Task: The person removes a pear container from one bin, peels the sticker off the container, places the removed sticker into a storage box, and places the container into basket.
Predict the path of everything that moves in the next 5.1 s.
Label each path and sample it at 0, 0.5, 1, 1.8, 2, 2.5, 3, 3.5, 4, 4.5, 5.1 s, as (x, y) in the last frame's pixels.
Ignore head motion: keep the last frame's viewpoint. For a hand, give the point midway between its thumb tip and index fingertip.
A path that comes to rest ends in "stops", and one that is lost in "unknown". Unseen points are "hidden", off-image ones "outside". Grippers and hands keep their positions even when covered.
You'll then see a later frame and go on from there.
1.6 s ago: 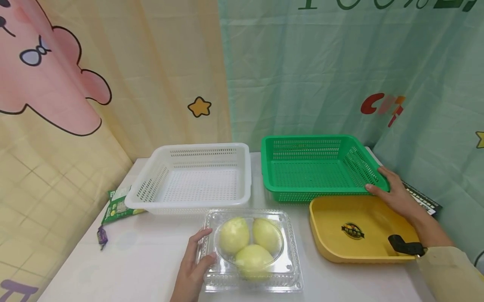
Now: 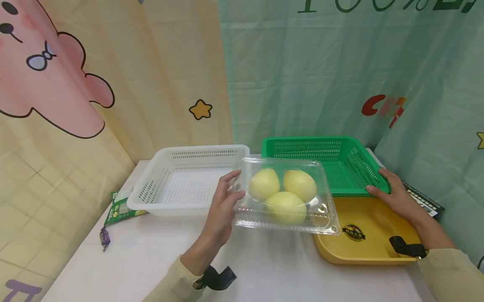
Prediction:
clear plastic container of pears: (285, 195) (299, 175) (308, 166) (313, 158) (313, 158) (311, 164) (311, 167) (314, 168) (317, 169) stops
left hand: (239, 182) (256, 164) (270, 153) (282, 144) (285, 144) (287, 148) (289, 150) (291, 154) (293, 160) (293, 165) (292, 165)

